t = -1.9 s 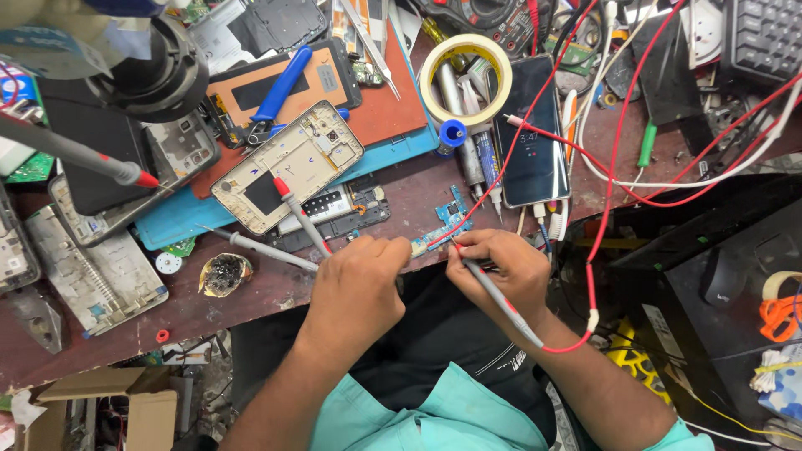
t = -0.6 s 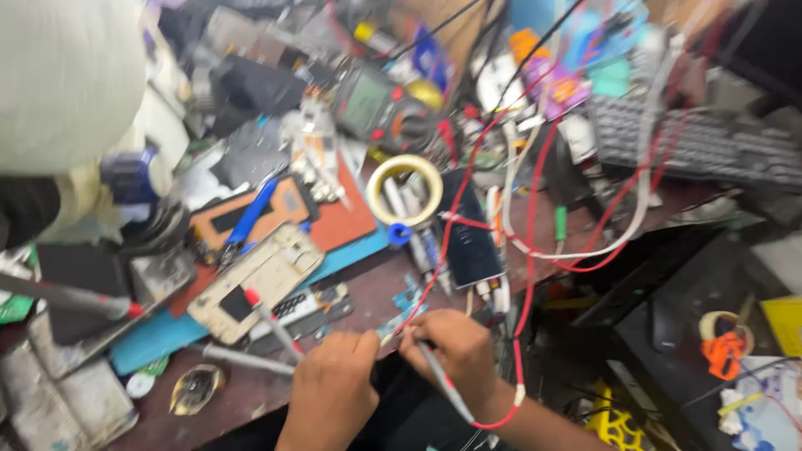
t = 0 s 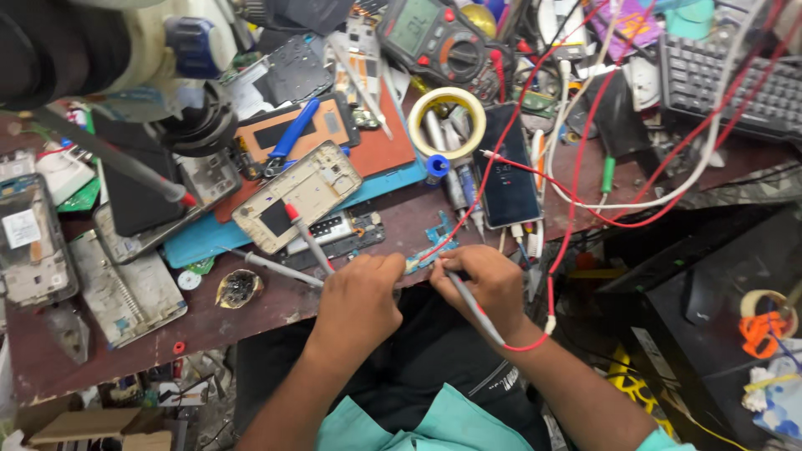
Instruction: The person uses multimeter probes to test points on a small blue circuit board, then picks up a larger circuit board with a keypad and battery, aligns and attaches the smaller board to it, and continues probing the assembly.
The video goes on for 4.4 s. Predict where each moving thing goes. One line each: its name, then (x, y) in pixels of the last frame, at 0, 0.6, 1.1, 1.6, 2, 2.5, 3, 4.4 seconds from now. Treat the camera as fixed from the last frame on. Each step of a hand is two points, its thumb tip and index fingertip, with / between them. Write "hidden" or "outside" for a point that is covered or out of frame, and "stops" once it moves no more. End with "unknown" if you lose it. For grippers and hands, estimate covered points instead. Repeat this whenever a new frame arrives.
grey multimeter probe with red lead: (474, 307) (481, 311) (478, 311) (478, 313) (472, 305) (507, 297) (497, 303) (465, 293)

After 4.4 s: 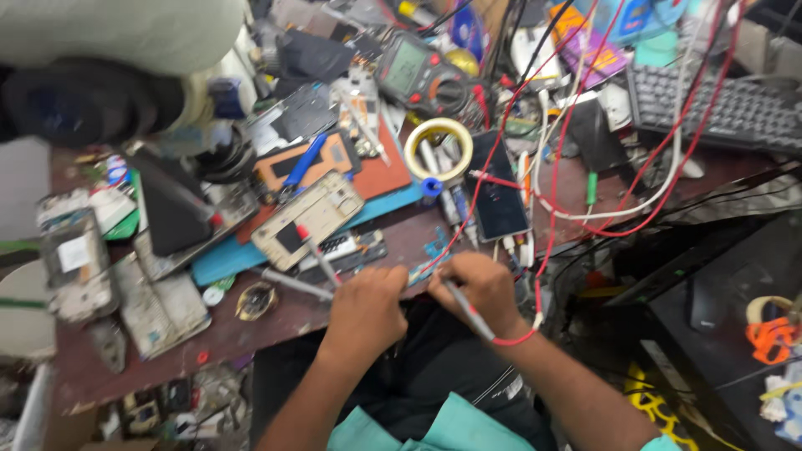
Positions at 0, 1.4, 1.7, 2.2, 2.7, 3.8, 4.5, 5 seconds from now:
blue circuit board: (429, 259) (441, 272) (439, 269) (352, 286) (360, 299) (386, 323) (427, 333) (427, 324)
grey multimeter probe with red lead: (466, 307) (489, 320) (492, 325) (483, 308) (443, 316) stops
left hand: (391, 298)/(393, 291) (421, 294)/(410, 284) (418, 297)/(402, 285) (342, 325)/(385, 288) (339, 368)/(396, 329) (359, 415)/(413, 364) outside/(404, 386) outside/(403, 368)
right hand: (437, 273)/(449, 274) (490, 305)/(475, 305) (491, 315)/(478, 316) (481, 308)/(482, 319) (485, 404)/(485, 339) outside/(464, 448) outside/(457, 422) (458, 436)/(451, 411)

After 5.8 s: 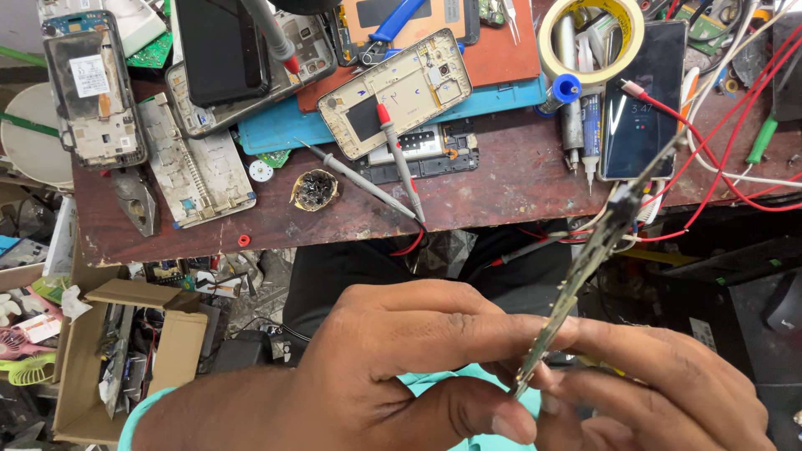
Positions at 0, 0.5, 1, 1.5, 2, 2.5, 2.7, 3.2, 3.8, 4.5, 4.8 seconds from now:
blue circuit board: (576, 282) (539, 262) (494, 183) (493, 177) (479, 75) (534, 112) (552, 95) (557, 90) (564, 95) (590, 102) (586, 100)
grey probe with red tip: (401, 160) (401, 160) (401, 160) (401, 160) (401, 160) (401, 160) (401, 160) (401, 160) (392, 185) (322, 135) (366, 166)
plain grey probe: (367, 185) (367, 185) (367, 185) (367, 185) (367, 185) (367, 185) (367, 185) (367, 185) (342, 172) (309, 154) (354, 177)
left hand: (526, 427)/(555, 328) (513, 392)/(548, 306) (484, 251)/(510, 214) (483, 233)/(499, 232) (477, 118)/(475, 106) (420, 126)/(446, 95) (332, 75)/(352, 37) (394, 104)/(368, 59) (374, 129)/(363, 92) (429, 150)/(422, 142) (434, 161)/(438, 143)
right hand: (551, 378)/(570, 373) (562, 397)/(581, 370) (516, 293)/(523, 279) (549, 249)/(565, 235) (488, 147)/(492, 123) (499, 151)/(513, 135) (517, 142)/(533, 124) (517, 143)/(533, 124) (518, 146)/(538, 127) (541, 140)/(566, 125) (532, 142)/(552, 126)

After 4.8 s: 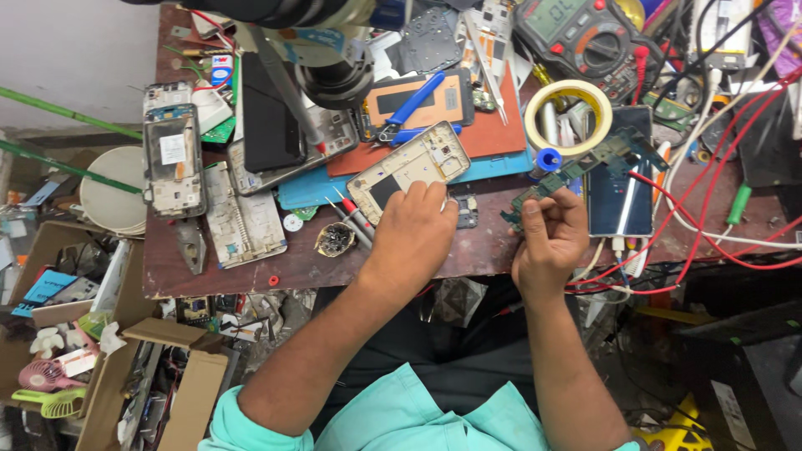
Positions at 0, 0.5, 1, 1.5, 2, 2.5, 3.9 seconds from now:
blue circuit board: (576, 170) (560, 170) (553, 164) (556, 161) (600, 137) (575, 172) (498, 190)
black phone chassis with battery: (461, 212) (471, 212) (479, 227) (486, 235) (491, 188) (491, 214) (477, 214)
left hand: (443, 220)/(446, 204) (434, 228)/(437, 221) (445, 239)/(445, 221) (440, 250)/(463, 205) (494, 198)/(491, 140) (491, 194)/(475, 163) (484, 200)/(473, 167)
right hand: (531, 204)/(549, 191) (518, 204)/(533, 190) (510, 203)/(525, 190) (521, 198)/(533, 180) (596, 191)/(585, 157) (559, 211)/(555, 184) (509, 225)/(514, 200)

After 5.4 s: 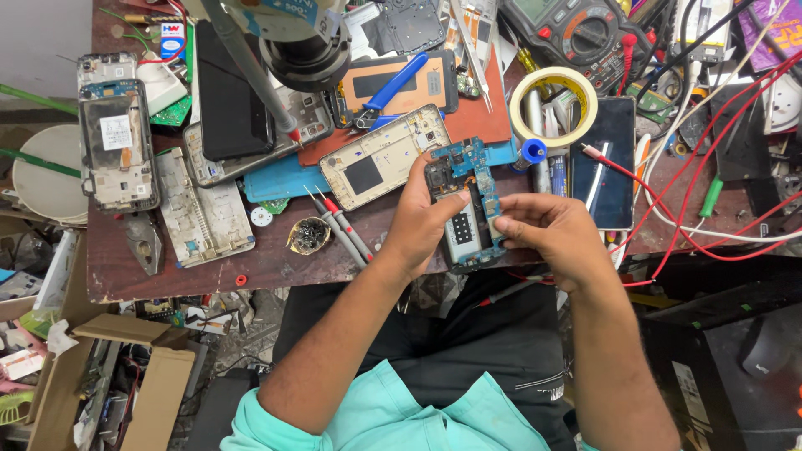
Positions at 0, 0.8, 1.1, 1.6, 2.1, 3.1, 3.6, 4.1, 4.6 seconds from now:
blue circuit board: (482, 194) (484, 196) (483, 199) (479, 206) (483, 213) (485, 228) (488, 231) stops
black phone chassis with battery: (460, 213) (463, 216) (462, 215) (460, 216) (463, 221) (466, 236) (469, 238) stops
left hand: (465, 194)/(452, 150) (468, 194)/(451, 144) (466, 192)/(449, 144) (467, 189)/(456, 155) (457, 183)/(466, 157) (465, 183)/(480, 167) (468, 185)/(477, 160) (472, 187)/(479, 161) (476, 192)/(490, 171)
right hand: (502, 223)/(499, 208) (503, 229)/(500, 212) (499, 233)/(499, 219) (492, 237)/(499, 223) (484, 232)/(491, 197) (490, 209)/(484, 204) (493, 214)/(488, 206) stops

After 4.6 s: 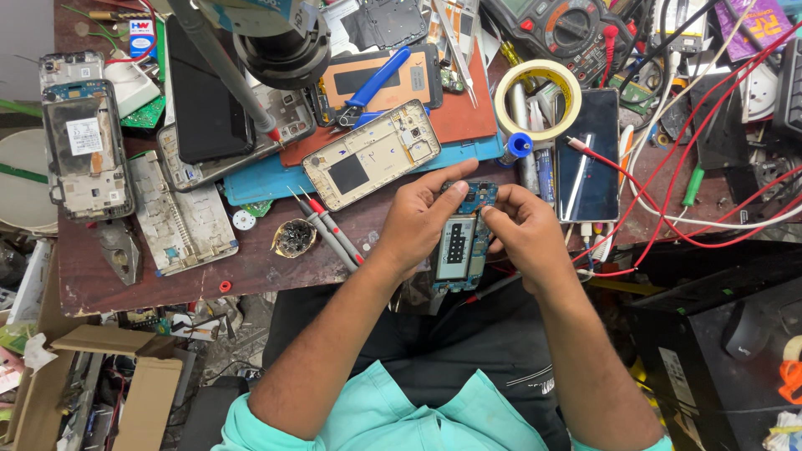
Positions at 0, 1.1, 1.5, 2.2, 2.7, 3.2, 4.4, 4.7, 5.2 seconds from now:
blue circuit board: (480, 232) (477, 229) (473, 221) (480, 234) (478, 237) (480, 237) (490, 197) (481, 201) (489, 213)
black phone chassis with battery: (460, 239) (457, 236) (455, 230) (461, 242) (460, 245) (461, 245) (472, 210) (464, 214) (469, 227)
left hand: (463, 187)/(476, 166) (458, 181)/(470, 165) (445, 177)/(458, 163) (456, 184)/(457, 167) (463, 189)/(466, 173) (461, 188)/(464, 172) (463, 185)/(462, 161) (455, 176)/(459, 163) (471, 195)/(469, 181)

